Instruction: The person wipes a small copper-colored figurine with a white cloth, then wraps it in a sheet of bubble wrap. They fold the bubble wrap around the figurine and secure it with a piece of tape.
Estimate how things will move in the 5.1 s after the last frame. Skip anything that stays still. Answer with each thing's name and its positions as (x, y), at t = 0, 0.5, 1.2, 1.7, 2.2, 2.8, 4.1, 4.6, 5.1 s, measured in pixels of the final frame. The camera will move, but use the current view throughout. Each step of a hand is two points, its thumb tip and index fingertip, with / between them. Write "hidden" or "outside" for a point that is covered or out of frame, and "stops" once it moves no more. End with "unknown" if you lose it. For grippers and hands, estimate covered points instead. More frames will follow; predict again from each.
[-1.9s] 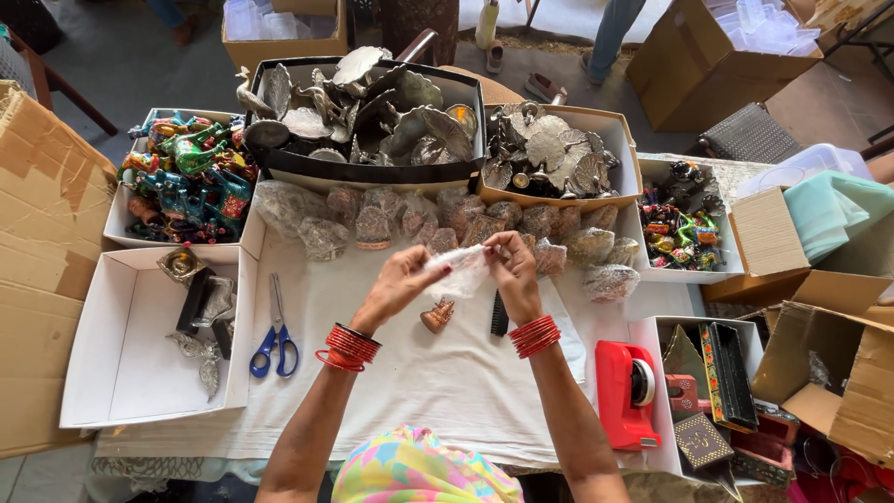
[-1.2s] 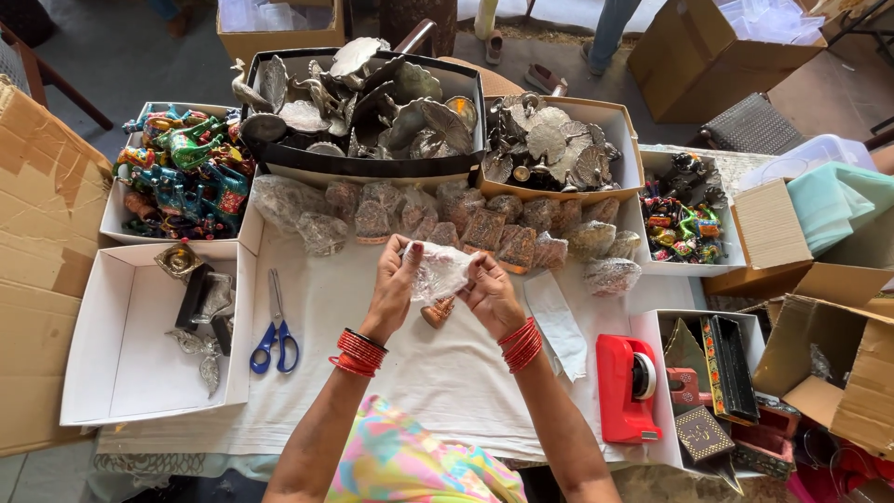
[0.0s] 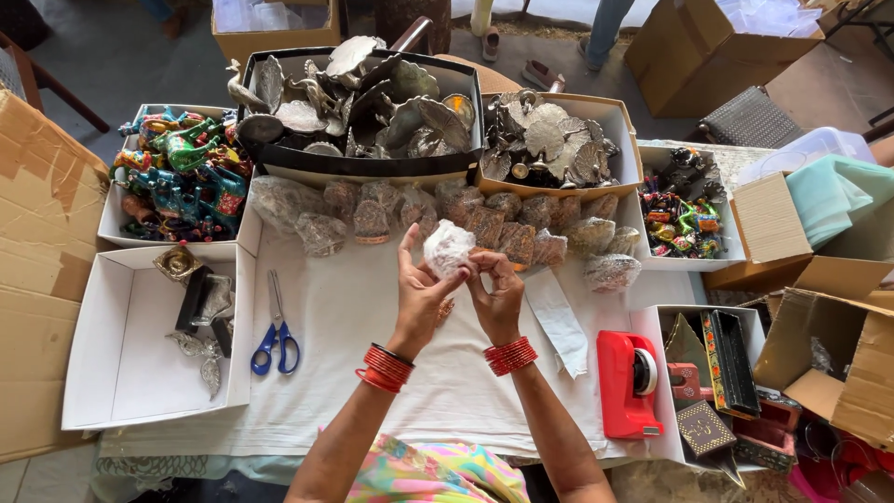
sheet of clear bubble wrap: (448, 249) (449, 250) (454, 235) (453, 240) (455, 242) (447, 238) (439, 255) (427, 258) (462, 276)
left hand: (461, 272)/(417, 223) (445, 254)/(413, 221) (428, 238)/(415, 210) (450, 248)/(416, 230) (437, 249)/(434, 239) (441, 246)/(451, 232) (446, 239)/(448, 218) (423, 201)/(431, 182) (464, 280)/(458, 256)
right hand: (465, 269)/(472, 259) (474, 249)/(474, 245) (494, 255)/(494, 242) (470, 267)/(475, 258) (479, 262)/(480, 258) (466, 273)/(462, 271) (449, 290)/(454, 288) (458, 315)/(456, 312) (502, 280)/(500, 276)

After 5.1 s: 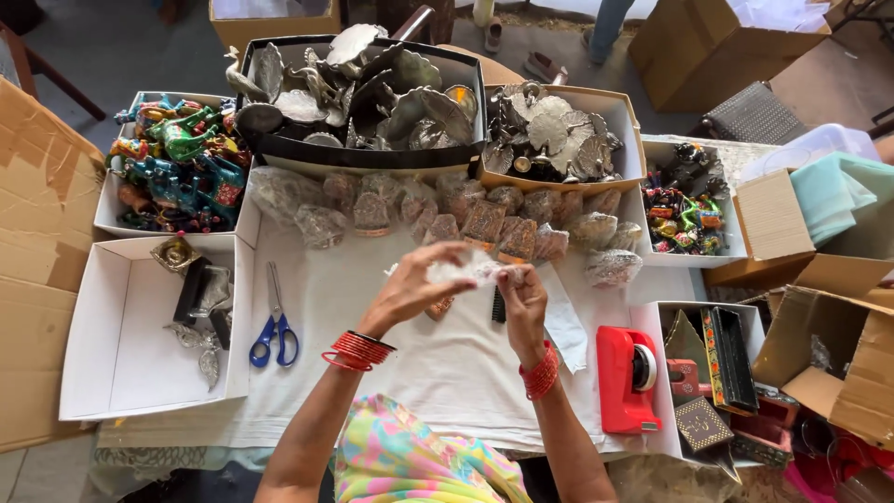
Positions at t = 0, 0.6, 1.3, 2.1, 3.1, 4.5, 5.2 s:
sheet of clear bubble wrap: (464, 271) (454, 273) (449, 271) (454, 256) (450, 260) (422, 255) (445, 270)
left hand: (466, 275)/(460, 251) (446, 246)/(448, 254) (462, 258)/(469, 258) (428, 247)/(426, 244) (457, 257)/(449, 250) (432, 257)/(433, 244) (444, 253)/(438, 254)
right hand: (503, 275)/(502, 271) (489, 264)/(480, 264) (497, 251)/(493, 252) (492, 238)/(497, 247) (498, 253)/(500, 260) (466, 304)/(471, 299) (517, 272)/(520, 264)

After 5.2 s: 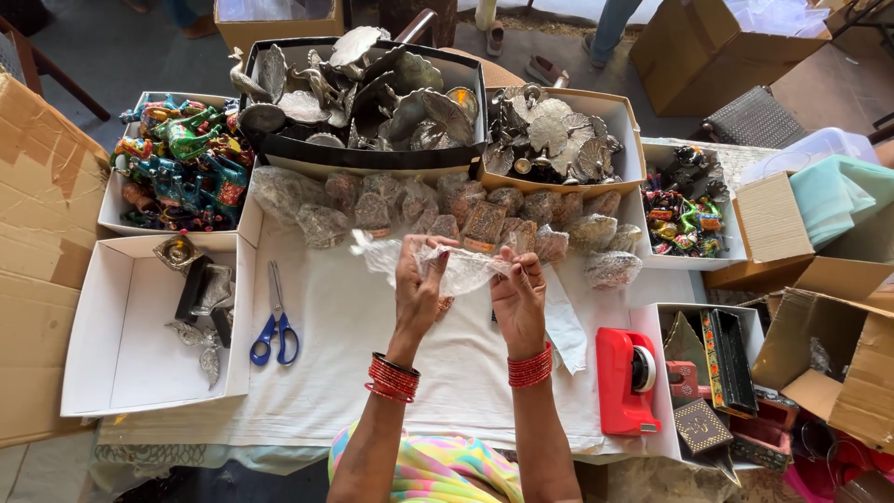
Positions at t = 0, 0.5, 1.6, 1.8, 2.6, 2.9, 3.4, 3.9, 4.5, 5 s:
sheet of clear bubble wrap: (447, 267) (430, 267) (437, 257) (439, 266) (437, 273) (422, 274) (430, 277) (436, 279) (450, 284) (426, 287)
left hand: (445, 249)/(440, 250) (480, 282)/(466, 262) (472, 270)/(464, 267) (474, 281)/(469, 266) (482, 294)/(477, 286) (472, 284)/(462, 278) (487, 290)/(475, 282) (460, 282)/(448, 277) (448, 284)/(441, 277) (410, 261)/(413, 261)
right hand: (518, 269)/(521, 261) (507, 279)/(513, 245) (526, 283)/(526, 271) (517, 277)/(517, 250) (510, 272)/(528, 241) (521, 275)/(527, 258) (493, 279)/(493, 267) (485, 278)/(483, 274) (494, 270)/(486, 277) (529, 277)/(537, 274)

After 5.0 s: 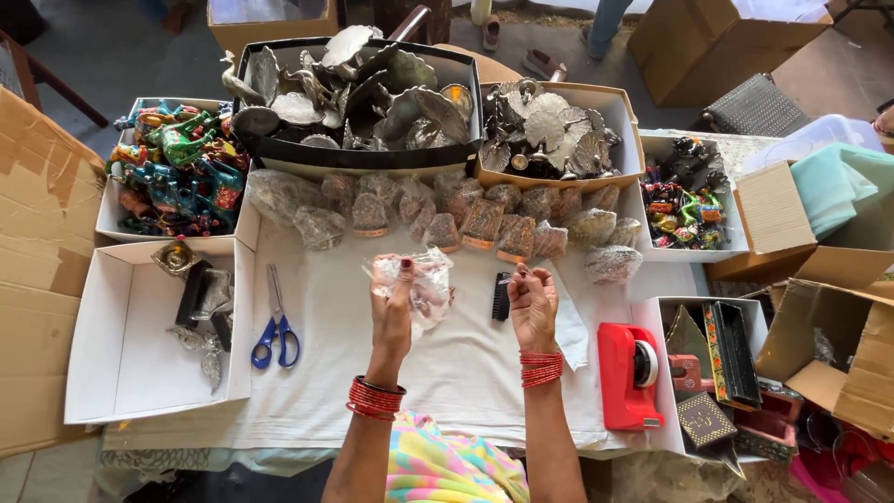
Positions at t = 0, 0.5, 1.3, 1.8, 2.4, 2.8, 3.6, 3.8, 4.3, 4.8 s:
sheet of clear bubble wrap: (422, 286) (444, 291) (458, 289) (423, 260) (418, 281) (402, 307) (383, 310) (379, 287) (366, 268) (362, 270)
left hand: (405, 260)/(409, 260) (442, 279)/(461, 269) (421, 273)/(426, 269) (470, 297)/(469, 275) (481, 306)/(478, 286) (467, 294)/(469, 299) (446, 283)/(445, 288) (427, 276)/(428, 282) (389, 263)/(388, 264) (362, 259)/(352, 233)
right hand: (528, 273)/(536, 270) (553, 269)/(543, 282) (498, 290)/(497, 281) (464, 320)/(466, 294) (493, 300)/(494, 292) (494, 304)/(492, 299) (499, 306)/(502, 314) (504, 307)/(506, 314) (479, 317)/(484, 321) (552, 302)/(551, 298)

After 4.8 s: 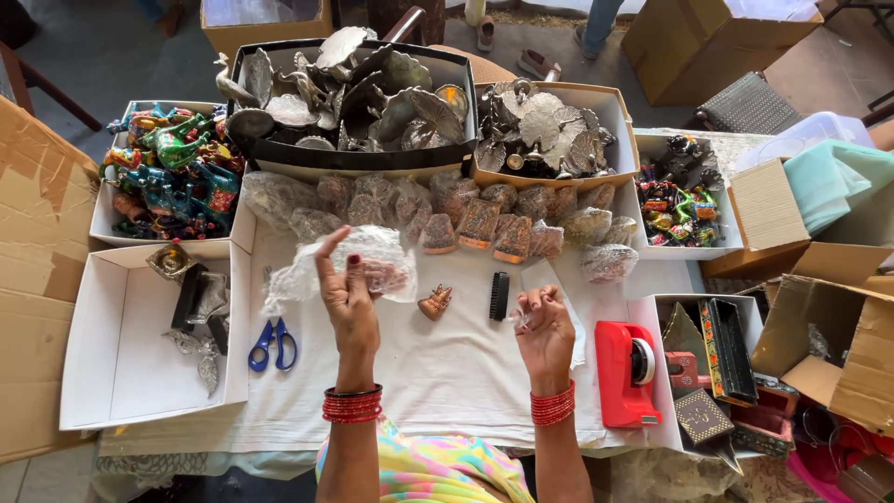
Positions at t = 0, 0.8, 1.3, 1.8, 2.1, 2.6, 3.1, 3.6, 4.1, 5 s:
sheet of clear bubble wrap: (356, 268) (409, 280) (414, 323) (420, 301) (425, 296) (458, 316) (440, 302) (444, 302) (436, 304) (436, 310)
left hand: (356, 257)/(346, 232) (400, 269)/(394, 279) (352, 295)/(401, 306) (397, 275)/(410, 267) (420, 286)/(429, 273) (447, 314)/(459, 301) (447, 303)/(437, 274) (474, 324)/(445, 301) (452, 303)/(458, 319) (450, 304)/(454, 306)
right hand: (547, 298)/(546, 294) (470, 299)/(476, 293) (478, 336)/(479, 330) (479, 364)/(474, 361) (472, 379)/(462, 352) (488, 309)/(482, 307) (510, 299)/(505, 300) (486, 310)/(477, 312) (481, 315)/(479, 306) (471, 319)/(466, 314)

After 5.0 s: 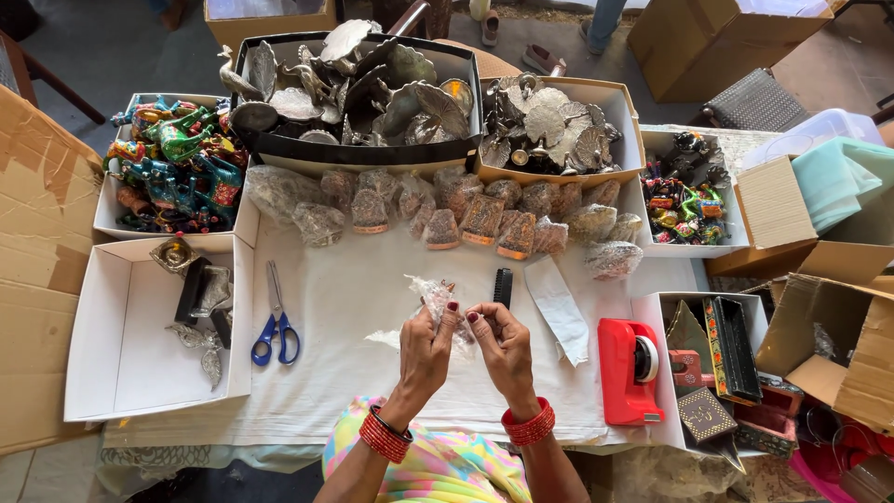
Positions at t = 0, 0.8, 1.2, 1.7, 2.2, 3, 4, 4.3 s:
sheet of clear bubble wrap: (439, 309) (435, 308) (434, 310) (444, 328) (449, 333) (449, 313) (445, 331) (443, 332)
left hand: (453, 303)/(457, 304) (449, 301)/(450, 294) (445, 297)/(449, 297) (451, 300)/(454, 296) (442, 304)/(452, 296) (462, 334)/(434, 283) (451, 312)/(457, 308) (455, 314)/(458, 308)
right hand: (474, 318)/(469, 313) (461, 336)/(461, 331) (467, 336)/(464, 337) (467, 337)/(465, 326) (471, 330)/(471, 321) (477, 329)/(476, 319) (469, 340)/(467, 320) (469, 342)/(461, 322)

